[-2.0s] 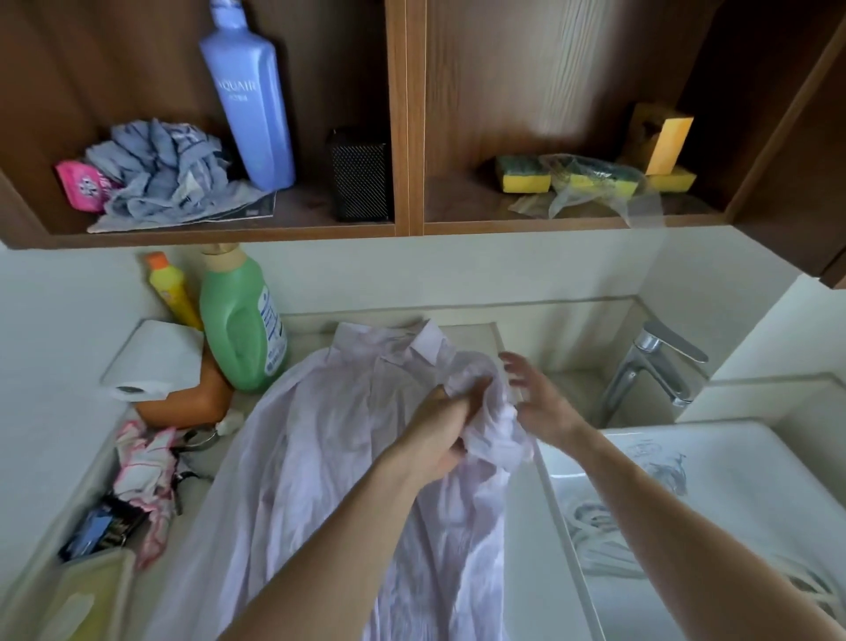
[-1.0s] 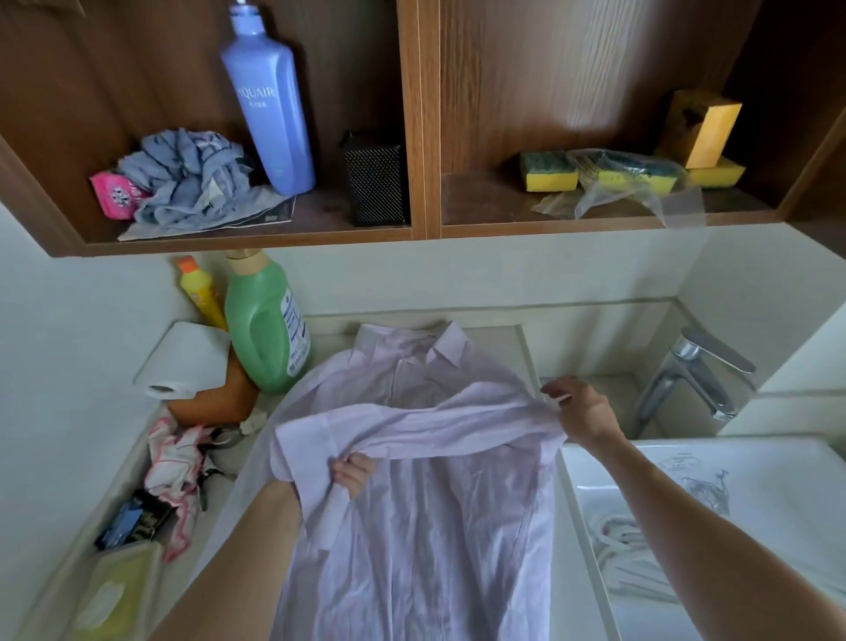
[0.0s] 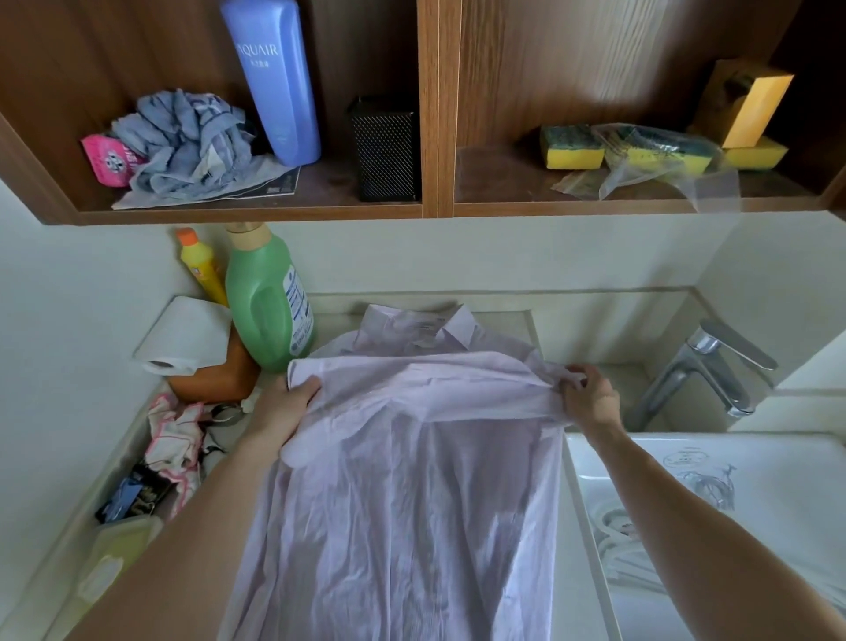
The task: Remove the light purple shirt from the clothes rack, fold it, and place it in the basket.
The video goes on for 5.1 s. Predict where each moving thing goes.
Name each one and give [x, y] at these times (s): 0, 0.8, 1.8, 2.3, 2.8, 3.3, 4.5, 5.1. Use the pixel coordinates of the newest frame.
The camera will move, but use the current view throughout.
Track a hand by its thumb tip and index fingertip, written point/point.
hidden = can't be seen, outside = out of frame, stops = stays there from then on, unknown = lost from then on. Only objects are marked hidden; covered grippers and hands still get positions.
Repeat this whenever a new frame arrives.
light purple shirt: [410, 489] [408, 514] [421, 500] [413, 489] [413, 484] [414, 487] [360, 530] [420, 503]
left hand: [319, 375]/[317, 375] [340, 433]/[312, 391] [334, 400]/[338, 401] [305, 371]/[299, 388] [301, 377]/[291, 382] [281, 418]/[273, 407] [213, 415]/[210, 370] [358, 373]/[341, 346]
right hand: [569, 386]/[567, 375] [533, 431]/[578, 403] [539, 405]/[540, 392] [558, 377]/[546, 358] [514, 400]/[527, 376] [475, 392]/[474, 352] [280, 376]/[303, 366] [444, 348]/[429, 351]

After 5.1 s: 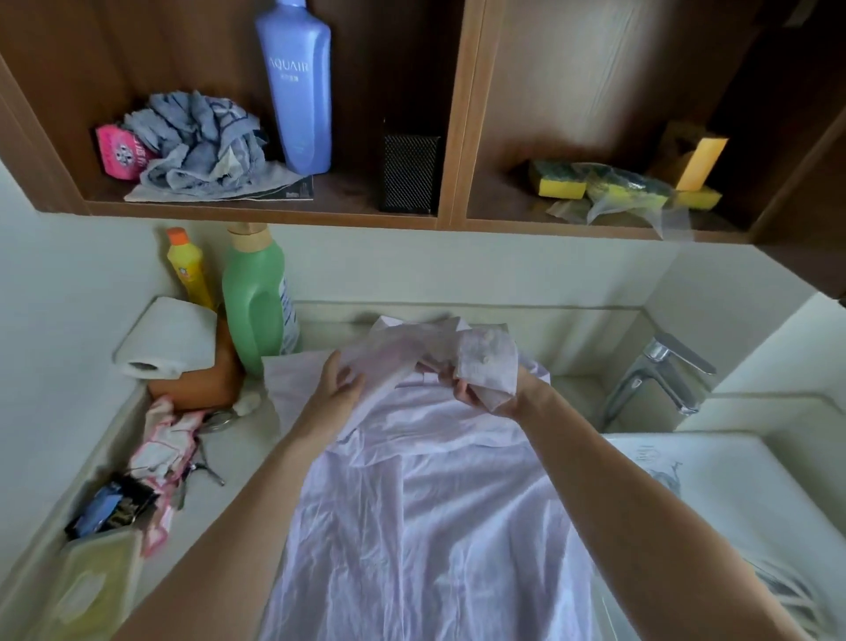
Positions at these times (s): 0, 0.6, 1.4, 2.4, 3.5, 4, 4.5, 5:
light purple shirt: [430, 496] [431, 485] [434, 476] [434, 443] [442, 498] [436, 480] [439, 483] [439, 468]
left hand: [365, 374]/[344, 350] [364, 438]/[346, 384] [357, 416]/[328, 388] [398, 320]/[382, 319] [375, 449]/[373, 443] [391, 436]/[348, 385] [357, 372]/[331, 390] [328, 362]/[316, 342]
right hand: [456, 348]/[438, 352] [520, 371]/[513, 373] [484, 405]/[492, 380] [457, 321]/[468, 312] [499, 453]/[502, 450] [466, 403]/[473, 383] [492, 394]/[500, 370] [504, 352]/[511, 343]

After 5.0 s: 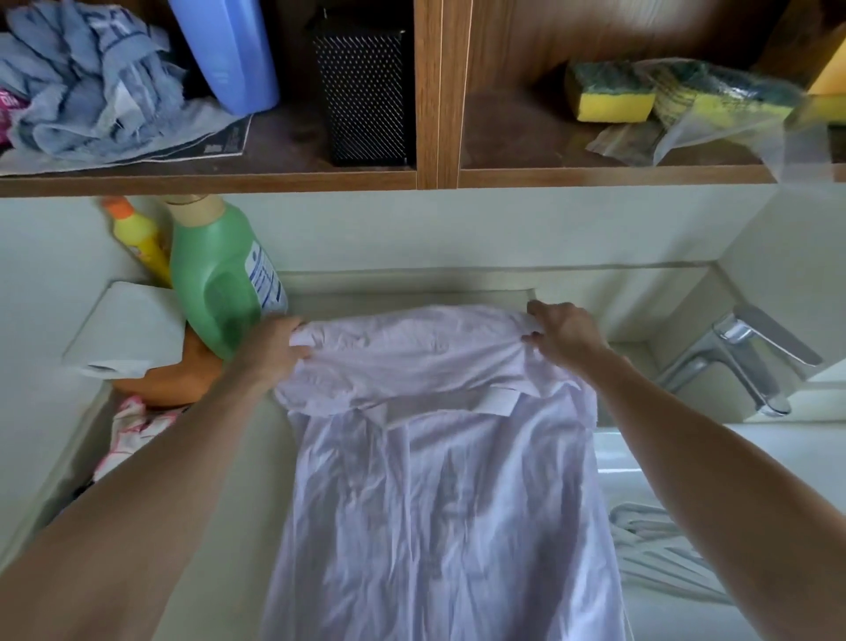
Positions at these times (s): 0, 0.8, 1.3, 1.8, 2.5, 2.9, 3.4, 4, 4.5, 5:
light purple shirt: [443, 476] [445, 475] [445, 454] [441, 449] [437, 366] [430, 405] [440, 400] [427, 399] [433, 403] [434, 409]
left hand: [312, 351]/[298, 326] [310, 393]/[317, 385] [327, 422]/[304, 393] [347, 386]/[321, 342] [285, 375]/[290, 366] [269, 445]/[295, 427] [305, 393]/[309, 396] [287, 371]/[295, 390] [365, 392]/[346, 374] [376, 421]/[335, 365]
right hand: [527, 333]/[536, 321] [504, 383]/[503, 376] [516, 386]/[533, 353] [512, 369]/[520, 317] [587, 359]/[551, 325] [560, 420]/[542, 393] [495, 382]/[503, 355] [533, 378]/[569, 353] [463, 371]/[470, 344] [530, 362]/[540, 333]

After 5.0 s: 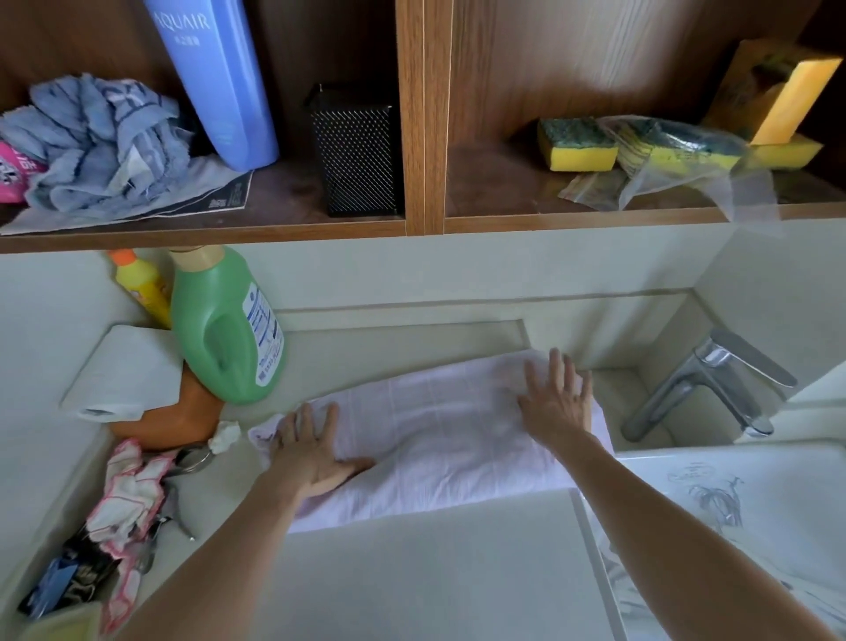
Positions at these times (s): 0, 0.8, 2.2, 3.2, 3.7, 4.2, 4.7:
light purple shirt: [430, 443] [430, 500] [442, 497] outside outside hidden outside
left hand: [372, 457]/[331, 402] [391, 486]/[357, 466] [398, 410]/[390, 410] outside outside outside outside
right hand: [522, 393]/[531, 363] [466, 488]/[490, 443] [463, 442]/[485, 404] [637, 612]/[654, 578] unknown

